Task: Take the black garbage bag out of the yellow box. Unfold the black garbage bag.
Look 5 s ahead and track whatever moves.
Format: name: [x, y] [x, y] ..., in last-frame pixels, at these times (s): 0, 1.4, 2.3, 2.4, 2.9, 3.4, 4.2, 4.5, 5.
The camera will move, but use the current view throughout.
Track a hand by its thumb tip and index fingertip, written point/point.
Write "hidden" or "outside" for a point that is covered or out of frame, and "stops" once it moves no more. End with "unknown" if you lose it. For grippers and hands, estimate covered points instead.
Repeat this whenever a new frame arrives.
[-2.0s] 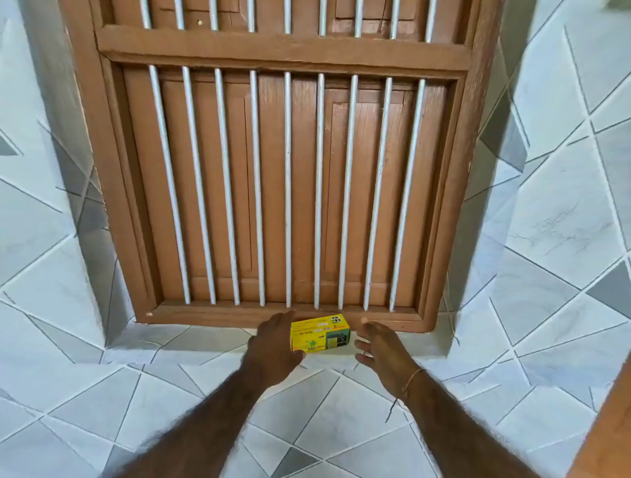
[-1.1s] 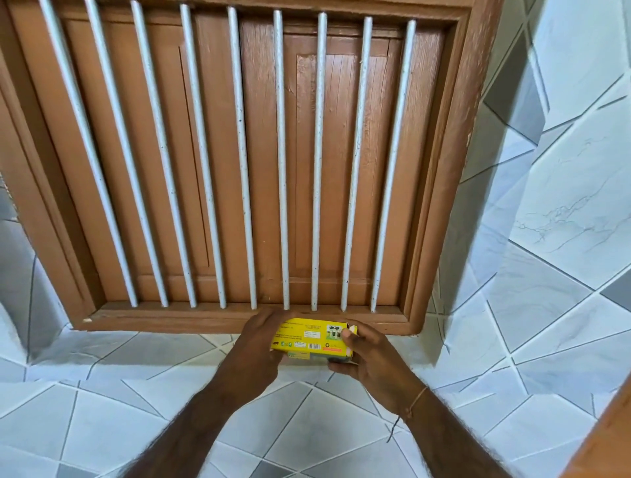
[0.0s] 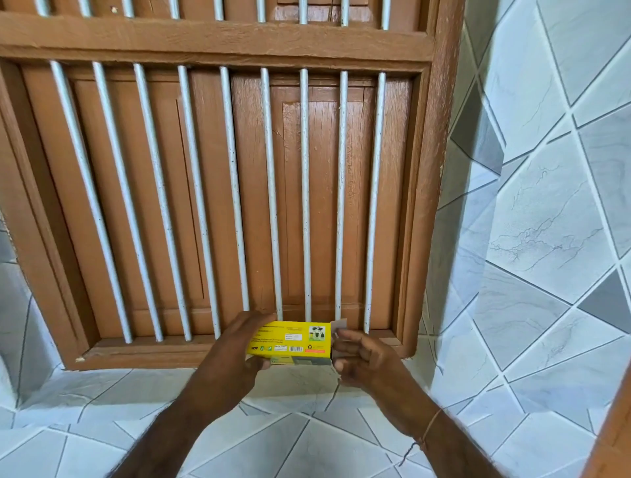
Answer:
yellow cardboard box: [291, 342] [256, 366] [250, 366] stops
black garbage bag: hidden [339, 366] [323, 390] [326, 389] [321, 381] [317, 381] [312, 377] [308, 370] [299, 372]
left hand: [270, 363]/[282, 315] [269, 376]/[264, 365] [312, 378]/[316, 371] [313, 375]/[320, 366] [308, 369]/[318, 371] [308, 368]/[305, 359] [275, 361]/[284, 354] [260, 355]/[270, 346] [225, 354]/[235, 345]
right hand: [333, 365]/[331, 336] [342, 370]/[342, 363] [310, 392]/[305, 378] [315, 394]/[311, 376] [314, 386]/[310, 363] [314, 389]/[303, 366] [328, 374]/[322, 357] [334, 365]/[329, 351] [347, 363]/[343, 345]

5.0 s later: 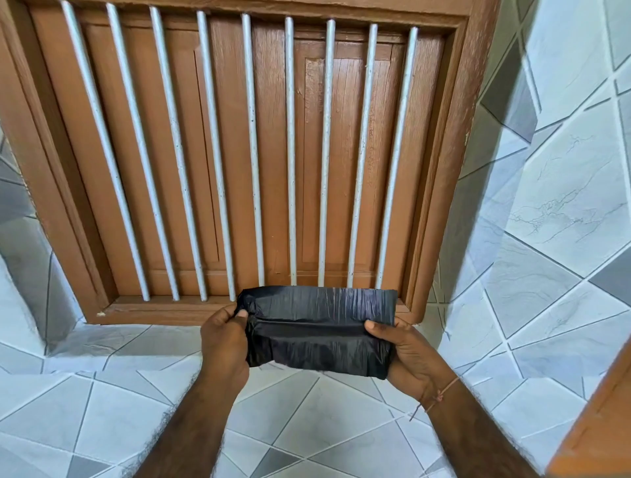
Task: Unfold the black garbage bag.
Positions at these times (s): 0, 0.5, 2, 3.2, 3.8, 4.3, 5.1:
black garbage bag: [317, 330] [309, 361] outside hidden hidden outside outside
left hand: [245, 311]/[255, 303] [215, 331]/[221, 320] outside outside outside outside outside
right hand: [363, 324]/[359, 307] [381, 354]/[371, 343] outside unknown

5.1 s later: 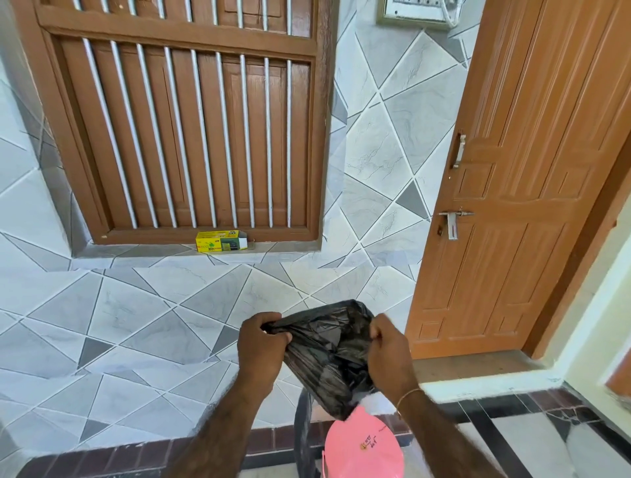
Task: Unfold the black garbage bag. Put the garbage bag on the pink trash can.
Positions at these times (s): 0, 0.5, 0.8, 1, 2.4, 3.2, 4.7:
black garbage bag: [325, 355] [326, 367] [335, 372] [345, 363] [355, 317] outside [334, 373]
left hand: [291, 337]/[283, 317] [255, 350]/[262, 342] [286, 362]/[294, 340] [270, 364]/[282, 369] unknown
right hand: [380, 344]/[371, 341] [395, 377]/[386, 340] [389, 374]/[386, 362] [410, 359]/[413, 354] [431, 341]/[420, 335] [445, 456]/[444, 445] [404, 401]/[401, 371]

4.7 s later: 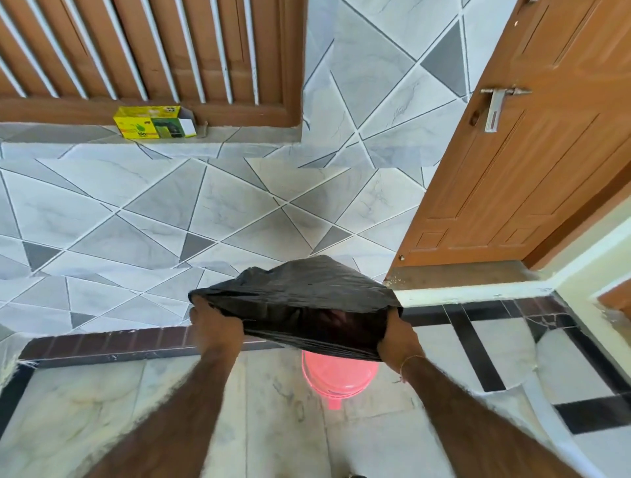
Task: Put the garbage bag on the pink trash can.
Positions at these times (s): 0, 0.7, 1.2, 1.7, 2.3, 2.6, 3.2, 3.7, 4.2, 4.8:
black garbage bag: [304, 307] [312, 295] [298, 341] [324, 347] [354, 310] [356, 312] [345, 329] [341, 330] [340, 346] [340, 357]
left hand: [228, 327]/[204, 302] [240, 288]/[243, 276] [227, 315]/[230, 308] [253, 326]/[259, 296] [294, 318]/[298, 278] [301, 319]/[306, 287] [311, 358]/[311, 327] [320, 362]/[321, 334] [331, 379]/[334, 354] [294, 366]/[294, 350]
right hand: [386, 341]/[388, 305] [376, 306]/[380, 266] [368, 322]/[365, 274] [376, 314]/[382, 302] [409, 322]/[410, 304] [404, 318]/[403, 301] [378, 351]/[375, 335] [352, 356]/[351, 334] [346, 374]/[344, 364] [389, 374]/[387, 351]

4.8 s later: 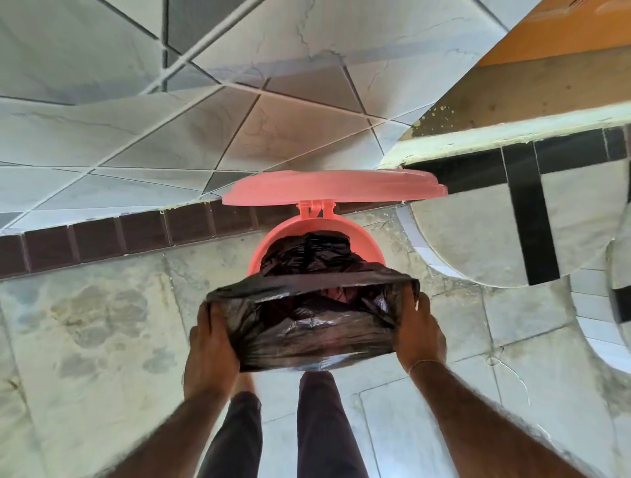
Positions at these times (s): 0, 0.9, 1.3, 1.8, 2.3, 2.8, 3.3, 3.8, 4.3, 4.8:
black garbage bag: [314, 307] [318, 288] [317, 279] stops
left hand: [218, 346]/[219, 305] [254, 289]/[243, 248] [248, 257]/[258, 219] [273, 210]/[267, 239] [267, 223]/[265, 241] [275, 239]/[272, 248] [271, 239]/[273, 248] [272, 238]/[272, 245] [264, 231]/[261, 257] [242, 246]/[248, 244]
right hand: [407, 327]/[407, 282] [382, 283]/[400, 243] [382, 265]/[384, 223] [368, 219]/[366, 238] [393, 234]/[378, 253] [310, 275]/[299, 273] [299, 314]/[308, 309] [346, 257]/[343, 261] [281, 268]/[273, 277] [375, 272]/[366, 277]

